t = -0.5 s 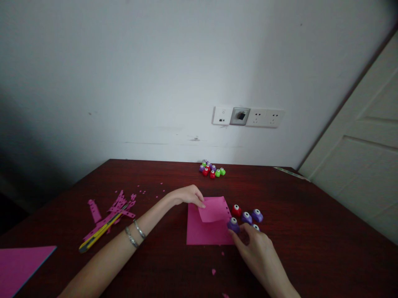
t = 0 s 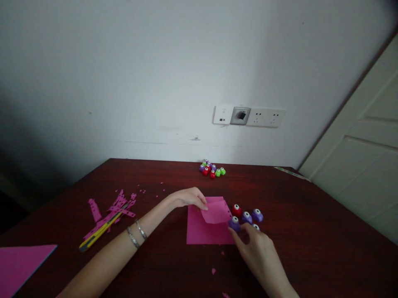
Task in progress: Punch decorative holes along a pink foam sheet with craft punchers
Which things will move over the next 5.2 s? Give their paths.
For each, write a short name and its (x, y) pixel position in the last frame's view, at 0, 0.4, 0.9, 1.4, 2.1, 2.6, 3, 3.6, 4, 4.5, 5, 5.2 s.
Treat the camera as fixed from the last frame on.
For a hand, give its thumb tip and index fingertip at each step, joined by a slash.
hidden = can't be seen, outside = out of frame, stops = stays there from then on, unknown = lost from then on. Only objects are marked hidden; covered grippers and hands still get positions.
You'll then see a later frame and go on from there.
small pink foam sheet: (216, 213) (216, 212) (217, 208) (217, 209) (217, 215) (215, 221) (212, 226) (211, 226) (212, 230) stops
purple craft punch: (234, 223) (235, 224) (234, 222) (235, 221) (232, 223) (226, 228) (223, 233) stops
left hand: (207, 212)/(209, 209) (208, 212)/(210, 209) (208, 207)/(209, 205) (209, 208)/(210, 205) (210, 213)/(211, 210) (208, 220)/(207, 216) (204, 225)/(203, 221) (210, 221)/(210, 216) (211, 225)/(214, 221) (205, 217)/(215, 224) (218, 214)/(216, 215) (227, 224)/(216, 222)
right hand: (233, 228)/(238, 238) (233, 228)/(240, 240) (233, 228)/(237, 232) (232, 228)/(237, 232) (231, 229)/(237, 236) (225, 235)/(233, 243) (223, 240)/(230, 245) (226, 240)/(230, 240) (229, 240)/(226, 226) (226, 239)/(223, 227) (224, 226)/(232, 226) (220, 225)/(229, 226)

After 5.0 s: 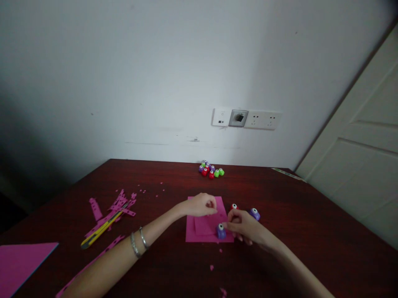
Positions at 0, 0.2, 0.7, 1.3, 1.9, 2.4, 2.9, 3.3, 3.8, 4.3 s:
purple craft punch: (221, 232) (221, 232) (221, 233) (222, 233) (221, 233) (221, 234) (220, 231) (222, 233) (247, 219) (263, 227)
left hand: (217, 213)/(214, 214) (225, 222)/(214, 220) (227, 231)/(215, 222) (225, 232)/(214, 221) (227, 232)/(216, 222) (208, 224)/(214, 221) (213, 243)/(220, 221) (208, 239)/(219, 226) (206, 234)/(217, 222) unknown
right hand: (222, 224)/(229, 224) (219, 223)/(227, 225) (219, 224)/(225, 224) (217, 224)/(224, 221) (217, 225)/(226, 223) (222, 224)/(234, 236) (218, 234)/(224, 236) (220, 236)/(224, 239) (244, 223)/(255, 231) (261, 228)/(269, 234)

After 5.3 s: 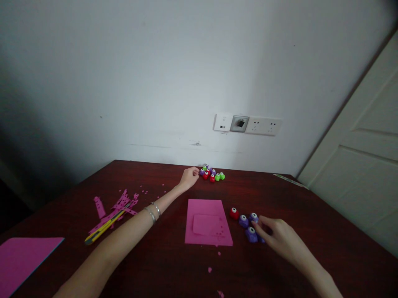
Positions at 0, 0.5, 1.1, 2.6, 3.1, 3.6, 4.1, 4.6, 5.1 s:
small pink foam sheet: (208, 226) (208, 226) (208, 226) (208, 226) (208, 226) (208, 225) (208, 224) (210, 219) (212, 210)
purple craft punch: (201, 173) (201, 171) (201, 171) (216, 210) (222, 215) (228, 222) stops
left hand: (197, 175)/(200, 173) (204, 172)/(203, 172) (204, 173)/(202, 175) (216, 216)/(218, 209) (218, 216)/(218, 208) (202, 225)/(200, 212) (201, 227)/(200, 214) (204, 214)/(201, 215) (206, 209)/(203, 210)
right hand: (253, 223)/(260, 234) (252, 225)/(257, 236) (251, 224)/(256, 235) (218, 219)/(220, 215) (222, 220)/(223, 221) (229, 229)/(228, 225) (229, 229)/(227, 228) (228, 228)/(228, 232) (226, 227)/(230, 232)

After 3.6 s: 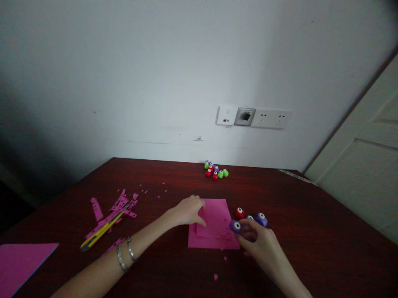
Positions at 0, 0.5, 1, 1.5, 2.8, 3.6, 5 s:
small pink foam sheet: (213, 228) (213, 227) (215, 222) (217, 213) (217, 224) (216, 225) (217, 229)
purple craft punch: (236, 226) (234, 227) (235, 227) (234, 226) (228, 233) (223, 238) (223, 238)
left hand: (206, 227)/(204, 212) (205, 229)/(204, 215) (208, 216)/(205, 217) (211, 211)/(207, 212) (212, 220)/(209, 220) (209, 223)/(215, 214) (201, 247)/(219, 227)
right hand: (236, 233)/(235, 228) (236, 233)/(234, 231) (235, 231)/(235, 235) (232, 230)/(237, 235) (226, 237)/(234, 246) (226, 246)/(230, 242) (225, 247)/(225, 242)

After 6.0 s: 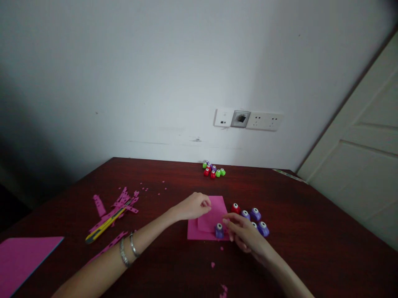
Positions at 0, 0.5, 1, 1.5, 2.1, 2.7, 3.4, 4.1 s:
purple craft punch: (220, 231) (219, 233) (219, 233) (219, 233) (218, 232) (219, 231) (219, 232) (243, 242)
right hand: (222, 218)/(221, 221) (216, 222)/(218, 224) (216, 224)/(216, 227) (218, 226)/(215, 225) (216, 221)/(215, 226) (216, 222)/(217, 224) (218, 234)/(221, 238) (245, 245)/(245, 249)

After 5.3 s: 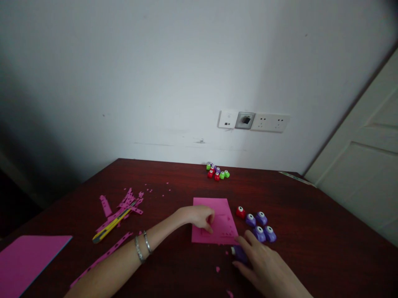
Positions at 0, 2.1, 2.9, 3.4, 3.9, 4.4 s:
small pink foam sheet: (217, 226) (217, 226) (217, 226) (217, 226) (217, 226) (227, 231)
purple craft punch: (239, 253) (270, 257) stops
red craft punch: (210, 174) (207, 174) (214, 204) (218, 209) (222, 210) (226, 211)
left hand: (211, 236)/(212, 226) (210, 176)/(207, 178) (216, 208)/(216, 207) (220, 213)/(223, 213) (213, 227)/(225, 210) (217, 239)/(223, 213)

